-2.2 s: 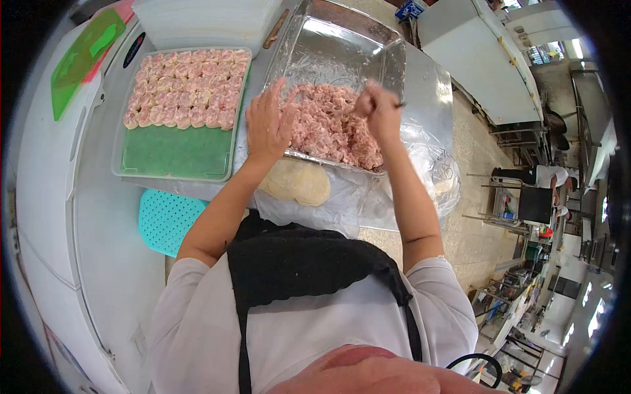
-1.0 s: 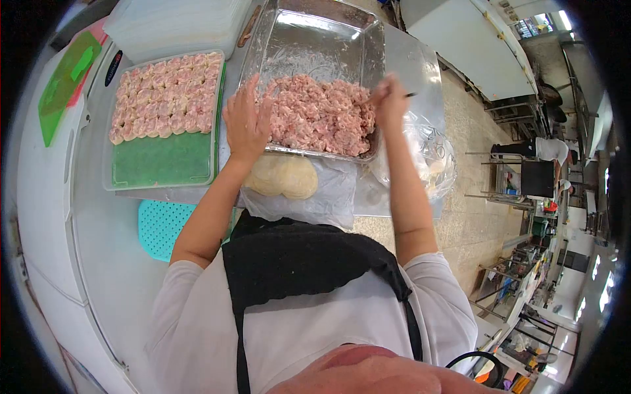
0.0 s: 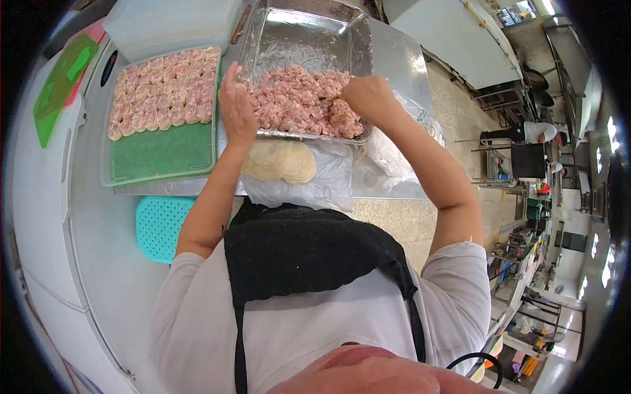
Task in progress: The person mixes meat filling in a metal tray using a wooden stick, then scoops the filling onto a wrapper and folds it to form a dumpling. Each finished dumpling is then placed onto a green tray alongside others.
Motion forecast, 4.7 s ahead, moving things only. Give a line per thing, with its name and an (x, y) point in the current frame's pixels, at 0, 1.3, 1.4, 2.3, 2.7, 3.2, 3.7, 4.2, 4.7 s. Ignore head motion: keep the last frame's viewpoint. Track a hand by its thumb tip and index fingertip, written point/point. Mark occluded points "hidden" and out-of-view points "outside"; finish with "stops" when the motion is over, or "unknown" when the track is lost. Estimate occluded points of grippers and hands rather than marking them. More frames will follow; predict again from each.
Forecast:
wooden stick: (333, 98) (337, 91) (333, 83) (332, 124) (313, 80) (367, 78) (351, 83) (348, 69) (316, 87)
right hand: (356, 93)/(359, 94) (349, 85)/(354, 85) (345, 78)/(351, 77) (330, 128)/(339, 126) (335, 82)/(343, 87) (376, 77)/(392, 74) (355, 86)/(360, 78) (361, 66)/(379, 62) (337, 84)/(345, 88)

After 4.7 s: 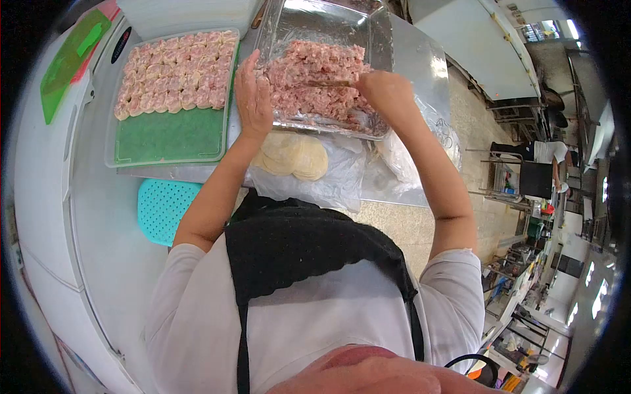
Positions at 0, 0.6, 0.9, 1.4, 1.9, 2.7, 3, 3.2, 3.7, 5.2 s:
wooden stick: (337, 84) (400, 83) (351, 68) (376, 92) (373, 124) (372, 89) (377, 129) (375, 129) (376, 127) (296, 120)
dumpling wrapper: hidden hidden hidden hidden hidden hidden hidden hidden (318, 159) (278, 145)
left hand: (264, 76)/(257, 51) (277, 76)/(264, 50) (282, 76)/(267, 50) (282, 77)/(270, 50) (279, 75)/(269, 51) (289, 75)/(275, 51) (291, 77)/(285, 62) (298, 138)/(293, 125) (320, 162)/(311, 147) (282, 146)/(281, 136)
right hand: (360, 83)/(367, 88) (418, 79)/(422, 83) (366, 71)/(366, 73) (390, 83)/(391, 83) (390, 115)/(394, 116) (394, 84)/(398, 87) (387, 127)/(388, 130) (387, 136)/(385, 138) (387, 128)/(384, 129) (314, 118)/(317, 119)

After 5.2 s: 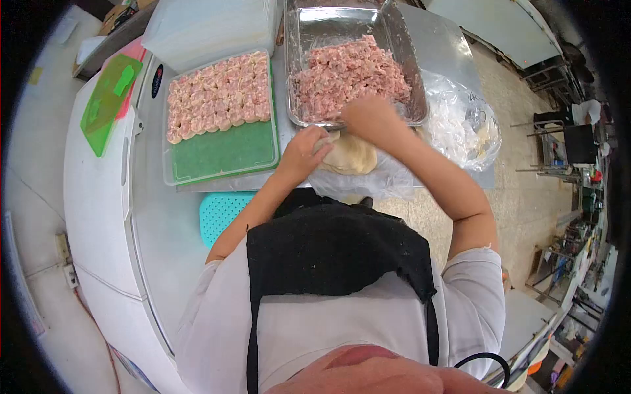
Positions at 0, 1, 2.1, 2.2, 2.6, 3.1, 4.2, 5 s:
wooden stick: (337, 118) (351, 96) (368, 81) (362, 87) (363, 89) (383, 89) (316, 110) (341, 108)
dumpling wrapper: (325, 144) (315, 166) (324, 82) (319, 79) (321, 76) (322, 79) (250, 119) (264, 129)
left hand: (329, 143)/(326, 135) (310, 150)/(320, 146) (285, 61)/(317, 59) (279, 61)/(308, 56) (341, 89)/(342, 63) (345, 86)/(332, 77) (278, 130)/(258, 109) (270, 137)/(254, 101)
right hand: (353, 114)/(356, 114) (355, 92)/(364, 95) (394, 95)/(392, 89) (389, 92)/(385, 86) (387, 99)/(382, 96) (398, 95)/(399, 94) (351, 114)/(358, 115) (357, 141)/(352, 157)

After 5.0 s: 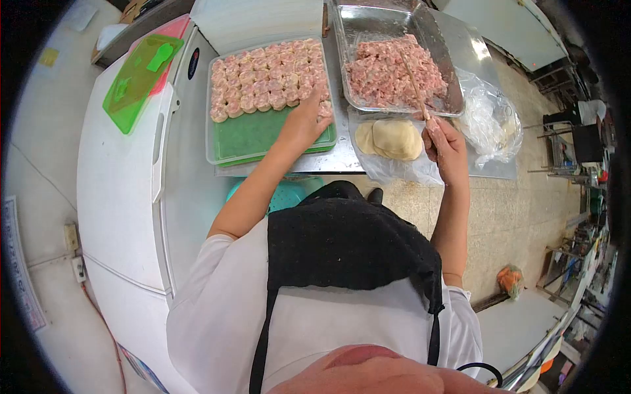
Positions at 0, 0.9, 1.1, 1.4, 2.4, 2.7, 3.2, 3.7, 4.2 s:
wooden stick: (416, 89) (415, 88) (404, 104) (415, 80) (395, 102) (388, 100) (418, 86) (438, 74) (449, 80)
dumpling wrapper: hidden hidden hidden (400, 133) (377, 137) (367, 130) (367, 72) (390, 61) (418, 69)
left hand: (330, 117)/(317, 80) (303, 103)/(293, 70) (308, 102)/(301, 77) (400, 134)/(398, 122) (374, 124)/(369, 120) (360, 115)/(366, 113) (335, 48)/(364, 53) (363, 42)/(382, 39) (431, 80)/(429, 66)
right hand: (430, 117)/(424, 132) (438, 100)/(443, 101) (428, 97)/(430, 100) (439, 82)/(439, 83) (407, 107)/(408, 109) (408, 100)/(411, 105) (436, 94)/(442, 97) (453, 83)/(451, 82) (468, 93)/(462, 89)

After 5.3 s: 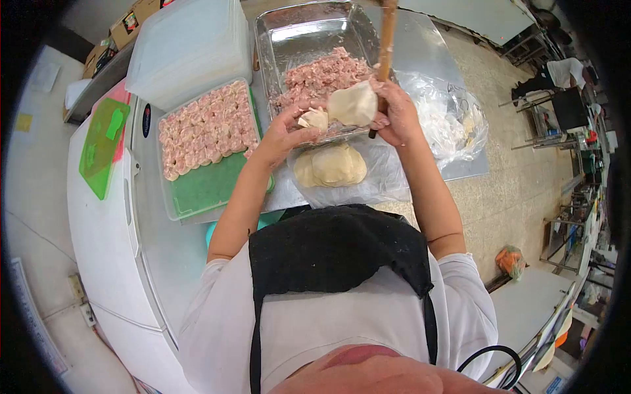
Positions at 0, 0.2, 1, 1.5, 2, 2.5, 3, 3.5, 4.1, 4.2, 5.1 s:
wooden stick: (385, 49) (393, 76) (368, 91) (361, 113) (348, 98) (364, 107) (383, 97) (378, 103) (292, 139) (294, 143) (371, 119)
dumpling wrapper: (313, 120) (307, 108) (331, 94) (308, 108) (292, 101) (325, 104) (312, 101) (313, 107) (223, 159) (207, 167) (241, 158)
dumpling wrapper: (353, 103) (380, 126) (368, 162) stops
left hand: (317, 129)/(318, 100) (317, 120)/(313, 94) (326, 88)/(334, 76) (325, 121)/(325, 92) (320, 105)/(312, 96) (354, 104)/(344, 88) (341, 105)/(325, 96) (344, 111)/(328, 97) (244, 176)/(230, 153) (217, 183)/(203, 165) (249, 162)/(228, 136)
right hand: (374, 78)/(367, 84) (393, 105)/(387, 110) (397, 109)/(393, 119) (405, 115)/(404, 114) (372, 105)/(366, 95) (393, 106)/(384, 101) (404, 95)/(403, 93) (402, 104)/(397, 98) (325, 142)/(332, 138) (326, 152)/(332, 147) (396, 137)/(391, 151)

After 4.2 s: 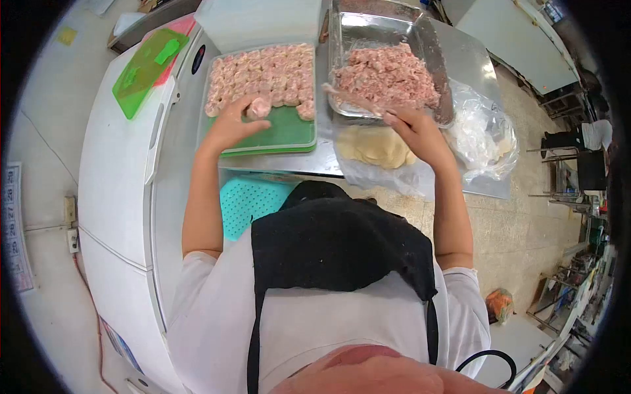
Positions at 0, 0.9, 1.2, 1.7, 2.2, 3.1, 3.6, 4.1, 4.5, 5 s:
wooden stick: (359, 101) (427, 107) (439, 107) (431, 103) (412, 114) (381, 89) (390, 88) (389, 99) (393, 81) (404, 77)
dumpling wrapper: (258, 107) (292, 111) stops
dumpling wrapper: (407, 153) (407, 153) (407, 153) (414, 140) (334, 124) (304, 98) (311, 111) (315, 90) (358, 70) (367, 73)
left hand: (266, 122)/(256, 102) (301, 114)/(288, 85) (362, 118)/(358, 98) (423, 141)/(419, 139) (343, 111)/(339, 107) (295, 92)/(305, 83) (313, 93)/(313, 90) (305, 75)/(313, 66) (327, 45)/(357, 46) (352, 37)/(371, 45)
right hand: (387, 117)/(391, 117) (445, 128)/(438, 141) (454, 108)/(460, 111) (452, 101)/(454, 103) (429, 115)/(430, 117) (397, 87)/(402, 90) (396, 89)/(404, 92) (401, 101)/(402, 111) (411, 89)/(413, 91) (434, 94)/(433, 90)

